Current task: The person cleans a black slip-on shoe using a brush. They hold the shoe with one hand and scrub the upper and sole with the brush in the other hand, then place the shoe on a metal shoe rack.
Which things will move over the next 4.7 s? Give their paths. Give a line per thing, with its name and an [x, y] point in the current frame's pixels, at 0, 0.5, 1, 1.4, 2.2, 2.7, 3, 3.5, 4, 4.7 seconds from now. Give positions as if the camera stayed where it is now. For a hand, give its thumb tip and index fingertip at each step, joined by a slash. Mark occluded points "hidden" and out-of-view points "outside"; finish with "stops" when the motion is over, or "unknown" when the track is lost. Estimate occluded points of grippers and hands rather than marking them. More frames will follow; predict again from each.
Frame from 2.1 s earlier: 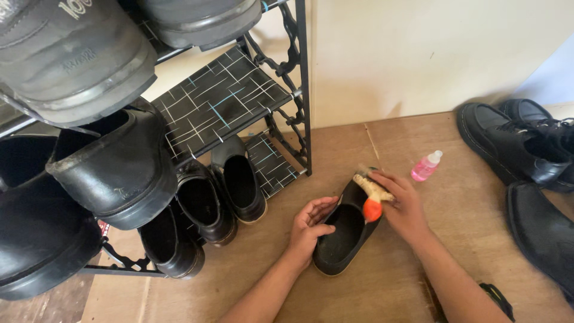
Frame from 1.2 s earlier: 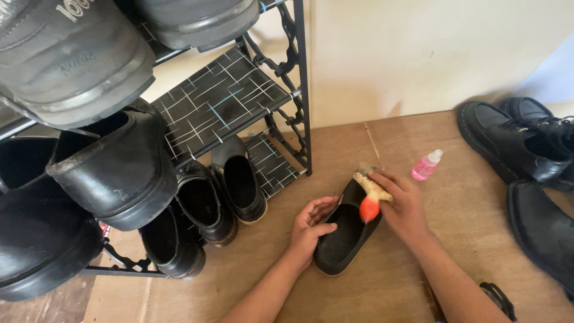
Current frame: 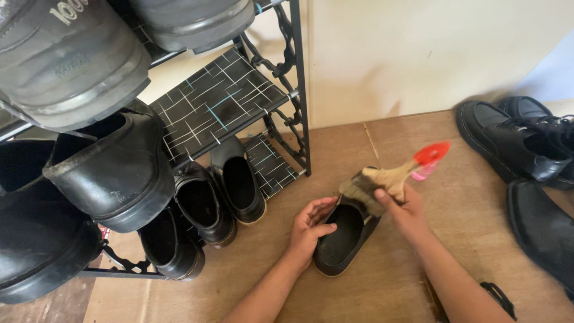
wooden paintbrush with red-tipped handle: [393, 178] [382, 182] [378, 192] [394, 173] [395, 173] [370, 192] [394, 173] [371, 191] [392, 171] [373, 186]
right hand: [377, 190]/[376, 178] [380, 192]/[380, 171] [367, 203]/[367, 188] [381, 186]/[381, 175] [384, 188]/[379, 176] [372, 199]/[369, 176] [380, 187]/[377, 177] [381, 198]/[372, 172] [386, 187]/[382, 178] [374, 194]/[374, 173]

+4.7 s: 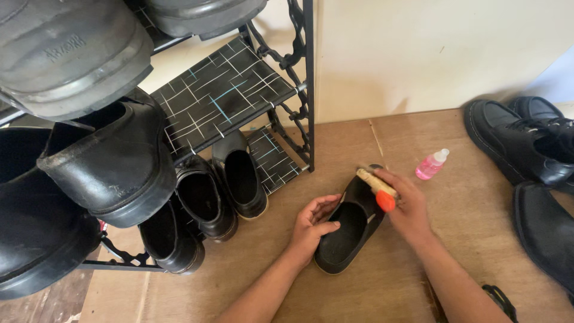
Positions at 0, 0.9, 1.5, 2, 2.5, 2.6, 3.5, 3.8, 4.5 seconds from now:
wooden paintbrush with red-tipped handle: [378, 185] [384, 181] [398, 169] [400, 166] [386, 176] [388, 173] [377, 183] [384, 175] [384, 172]
right hand: [378, 193]/[379, 172] [381, 188]/[386, 170] [387, 185]/[386, 174] [391, 182]/[391, 171] [383, 186]/[386, 173] [381, 186]/[384, 178] [386, 190]/[383, 167] [377, 190]/[379, 183] [387, 186]/[388, 169]

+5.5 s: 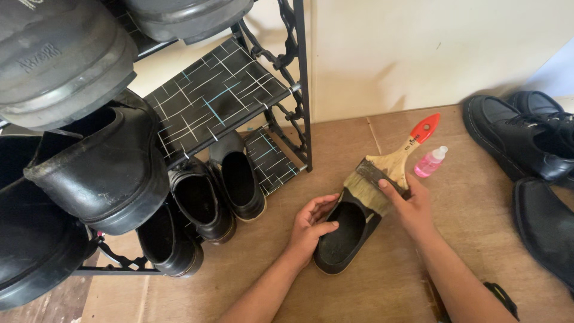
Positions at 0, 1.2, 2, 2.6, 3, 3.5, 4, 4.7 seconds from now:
wooden paintbrush with red-tipped handle: [392, 165] [377, 180] [384, 173] [393, 165] [389, 167] [376, 176] [392, 166] [368, 183]

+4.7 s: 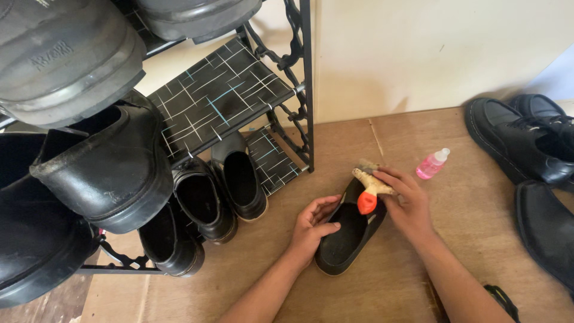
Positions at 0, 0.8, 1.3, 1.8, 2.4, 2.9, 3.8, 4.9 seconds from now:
black slip-on shoe with tan sole: [351, 222] [351, 222] [350, 222] [351, 226] [360, 235] [365, 231] [350, 205] [352, 209]
wooden paintbrush with red-tipped handle: [371, 184] [400, 171] [386, 185] [403, 174] [377, 189] [391, 182] [407, 194] [397, 197]
left hand: [337, 227]/[337, 199] [337, 226]/[337, 198] [335, 227]/[335, 198] [337, 230]/[336, 202] [348, 258]/[327, 201] [348, 277]/[342, 221] [342, 249]/[357, 232] [338, 252]/[356, 233]
right hand: [383, 194]/[378, 171] [382, 192]/[385, 173] [380, 191]/[385, 171] [390, 190]/[391, 177] [389, 201]/[381, 177] [383, 193]/[387, 180] [392, 197]/[398, 175] [389, 195]/[396, 171]

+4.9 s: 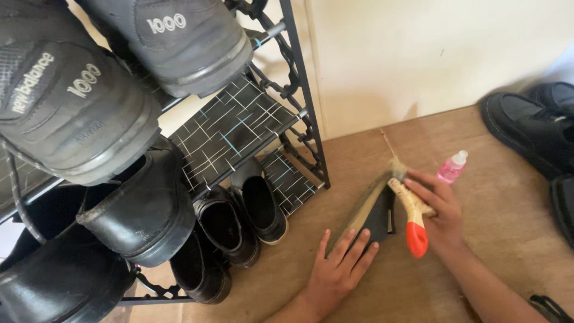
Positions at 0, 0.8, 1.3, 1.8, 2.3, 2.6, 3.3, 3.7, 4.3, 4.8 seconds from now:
wooden paintbrush with red-tipped handle: [412, 205] [421, 206] [402, 221] [415, 198] [388, 231] [405, 201] [412, 203] [391, 220] [406, 201] [421, 206]
right hand: [404, 203]/[407, 180] [409, 206]/[414, 184] [393, 234]/[391, 218] [407, 198]/[411, 174] [383, 240]/[377, 218] [393, 219]/[392, 208] [401, 205]/[401, 181] [379, 236]/[375, 222] [388, 220]/[388, 205] [406, 203]/[409, 181]

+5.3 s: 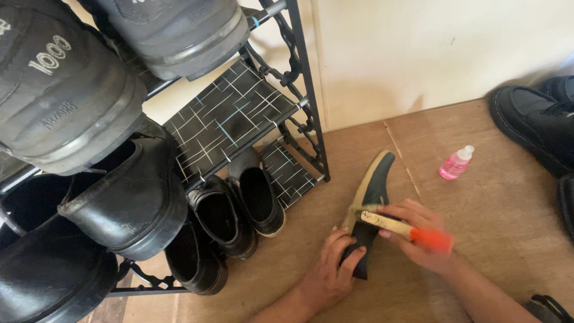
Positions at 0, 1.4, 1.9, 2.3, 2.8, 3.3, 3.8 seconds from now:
wooden paintbrush with red-tipped handle: [393, 226] [407, 212] [404, 219] [383, 237] [402, 209] [418, 199] [402, 207]
left hand: [352, 264]/[364, 248] [363, 266]/[372, 254] [350, 260]/[363, 247] [353, 266]/[352, 243] [353, 265]/[370, 240] [351, 265]/[374, 245] [349, 266]/[374, 245]
right hand: [382, 234]/[377, 211] [397, 208]/[395, 183] [385, 235]/[382, 218] [373, 263]/[365, 240] [381, 224]/[379, 205] [405, 195]/[407, 172] [390, 209]/[392, 180]

